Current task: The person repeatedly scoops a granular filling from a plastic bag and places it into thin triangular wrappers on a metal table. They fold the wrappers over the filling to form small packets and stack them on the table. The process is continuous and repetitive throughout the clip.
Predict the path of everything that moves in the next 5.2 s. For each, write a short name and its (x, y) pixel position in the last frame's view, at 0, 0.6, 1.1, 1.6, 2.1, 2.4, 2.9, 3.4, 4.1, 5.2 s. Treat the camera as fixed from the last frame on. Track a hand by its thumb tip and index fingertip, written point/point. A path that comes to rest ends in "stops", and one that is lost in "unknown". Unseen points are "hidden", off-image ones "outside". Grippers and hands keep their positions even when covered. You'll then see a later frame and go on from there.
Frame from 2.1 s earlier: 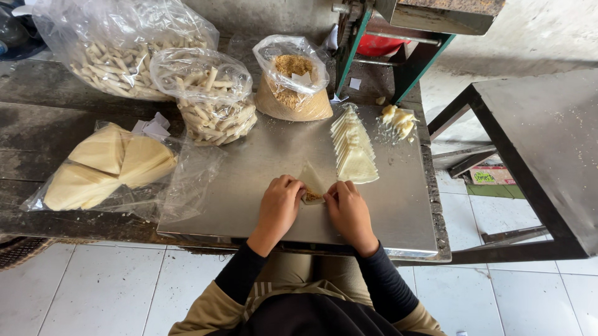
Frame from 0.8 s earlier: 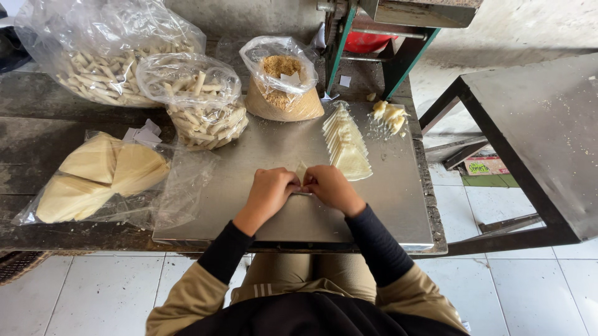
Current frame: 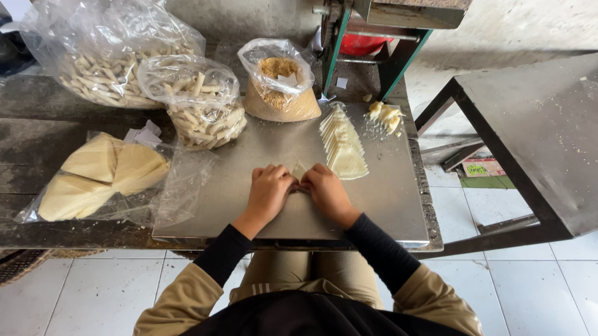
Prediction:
thin triangular pastry wrapper: (298, 177) (300, 180) (300, 178) (299, 181) (300, 184) (299, 184) (298, 179) (297, 156) hidden hidden
thin triangular pastry wrapper: hidden hidden hidden hidden hidden hidden hidden hidden (340, 163) (305, 172)
left hand: (296, 187)/(295, 186) (298, 181)/(295, 178) (298, 176)/(293, 175) (293, 182)/(292, 182) (298, 180)/(293, 180) (297, 183)/(294, 182) (294, 170)/(283, 164) (295, 157)/(286, 155) (206, 89)/(198, 82) (295, 156)/(298, 165)
right hand: (302, 184)/(304, 182) (303, 182)/(307, 179) (301, 177)/(307, 176) (303, 185)/(305, 180) (304, 183)/(307, 179) (303, 185)/(306, 182) (298, 166)/(306, 161) (340, 156)/(342, 154) (340, 165)/(341, 162) (309, 125)/(306, 122)

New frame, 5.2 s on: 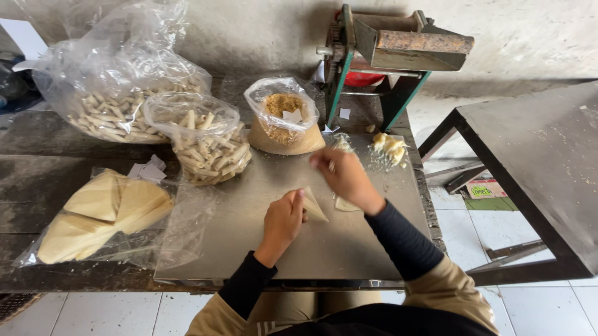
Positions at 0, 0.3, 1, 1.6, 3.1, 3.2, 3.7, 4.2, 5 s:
thin triangular pastry wrapper: (313, 207) (308, 210) stops
small white paper scoop: (292, 117) (289, 116) (286, 102) hidden (307, 208) (303, 210) (308, 161) (314, 103) (279, 101)
left hand: (303, 191)/(306, 199) (300, 200)/(294, 196) (298, 203)/(291, 199) (299, 204)/(293, 200) (287, 216)/(283, 205) (288, 216)/(283, 206) (290, 219)/(287, 208) (287, 220)/(288, 208) (301, 220)/(299, 216)
right hand: (317, 161)/(315, 159) (295, 117)/(306, 116) (293, 99)/(288, 95) (277, 123)/(275, 119) (307, 197)/(308, 195) (304, 200)/(305, 196) (318, 214)/(307, 206) (323, 105)/(326, 104) (319, 220)/(325, 217)

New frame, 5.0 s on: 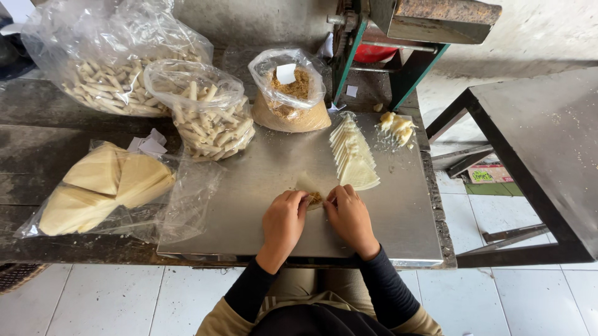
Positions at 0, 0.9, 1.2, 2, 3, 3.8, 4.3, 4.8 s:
thin triangular pastry wrapper: (313, 193) (310, 188) (307, 190) (307, 189) (310, 189) (300, 161) hidden hidden
thin triangular pastry wrapper: hidden hidden hidden hidden hidden hidden (360, 172) (370, 152)
left hand: (307, 200)/(305, 196) (301, 202)/(304, 199) (305, 194)/(302, 192) (305, 193)/(302, 191) (305, 190)/(303, 190) (301, 163)/(291, 160) (211, 81)/(199, 71) (350, 181)/(351, 174)
right hand: (325, 201)/(332, 198) (315, 206)/(313, 199) (310, 195)/(316, 189) (311, 190)/(315, 185) (315, 188)/(317, 184) (342, 163)/(348, 160) (348, 191)/(351, 182) (380, 137)/(380, 134)

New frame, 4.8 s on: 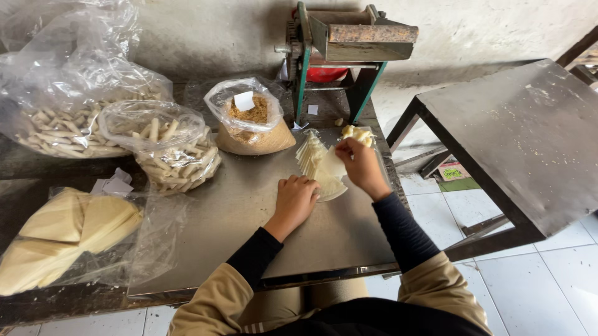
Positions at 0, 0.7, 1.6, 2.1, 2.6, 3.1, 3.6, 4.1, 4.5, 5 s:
thin triangular pastry wrapper: (331, 166) (288, 200) (284, 204) (285, 205) (285, 207) (283, 204) (285, 207) (288, 205) (285, 202) (285, 200)
small white paper scoop: (244, 101) (244, 101) (236, 123) (269, 107) (290, 204) (267, 160) (242, 110) stops
left hand: (317, 195)/(318, 189) (286, 178)/(277, 205) (273, 205)/(268, 201) (272, 205)/(267, 203) (271, 210)/(267, 207) (271, 210)/(266, 205) (275, 204)/(272, 204) (281, 213)/(277, 204) (282, 213)/(278, 204) (281, 223)/(278, 212)
right hand: (338, 151)/(338, 148) (264, 109)/(263, 99) (235, 118)/(232, 114) (268, 102)/(267, 99) (286, 191)/(285, 189) (293, 203)/(284, 197) (255, 112)/(255, 102) (301, 213)/(307, 209) (289, 215)/(291, 207) (290, 222)/(285, 210)

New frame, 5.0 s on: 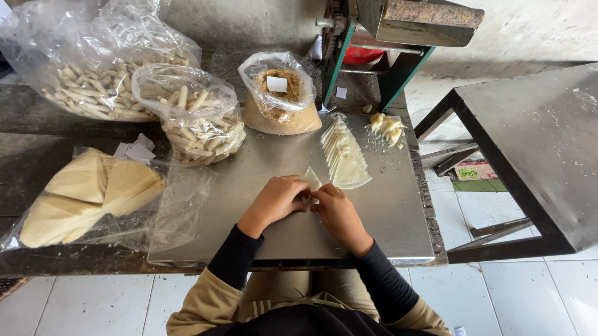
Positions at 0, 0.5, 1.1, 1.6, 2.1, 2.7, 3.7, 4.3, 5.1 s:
thin triangular pastry wrapper: hidden hidden hidden hidden hidden hidden hidden (344, 171) (353, 152)
left hand: (306, 207)/(304, 196) (309, 193)/(303, 189) (310, 194)/(302, 191) (310, 189)/(305, 189) (310, 189)/(305, 190) (308, 184)/(307, 185) (313, 179)/(308, 172) (161, 86)/(140, 86) (342, 184)/(346, 174)
right hand: (315, 207)/(311, 195) (310, 195)/(317, 188) (313, 194)/(320, 189) (316, 187)/(321, 183) (314, 188)/(320, 184) (317, 180)/(321, 177) (342, 147)/(347, 146) (335, 197)/(339, 183) (358, 148)/(360, 146)

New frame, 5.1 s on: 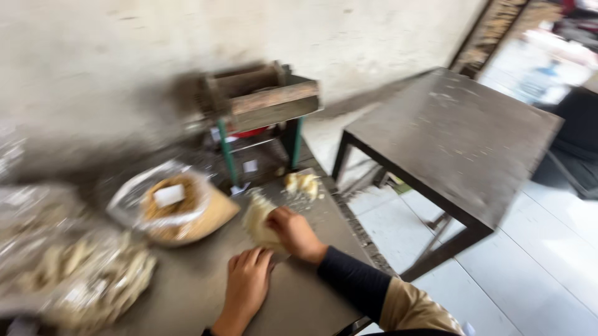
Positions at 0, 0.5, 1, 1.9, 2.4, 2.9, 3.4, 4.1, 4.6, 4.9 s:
thin triangular pastry wrapper: (265, 229) (272, 235) (274, 242) (284, 227) (288, 204) (259, 262) (237, 279) stops
small white paper scoop: (169, 196) (169, 196) (169, 196) (169, 196) (169, 196) (169, 196) (169, 196) (152, 204) (136, 209) (148, 206)
left hand: (270, 264)/(270, 252) (268, 272)/(269, 254) (267, 272)/(269, 250) (269, 274)/(271, 254) (269, 267)/(265, 248) (214, 255)/(224, 267) (225, 287)/(214, 274) (220, 296)/(212, 283) stops
right hand: (269, 224)/(270, 220) (269, 240)/(272, 230) (272, 249)/(269, 234) (284, 207)/(282, 200) (285, 195)/(286, 187) (249, 253)/(245, 249) (193, 209)/(188, 201) (157, 200)/(157, 194) (144, 201)/(134, 200) (148, 200)/(140, 201)

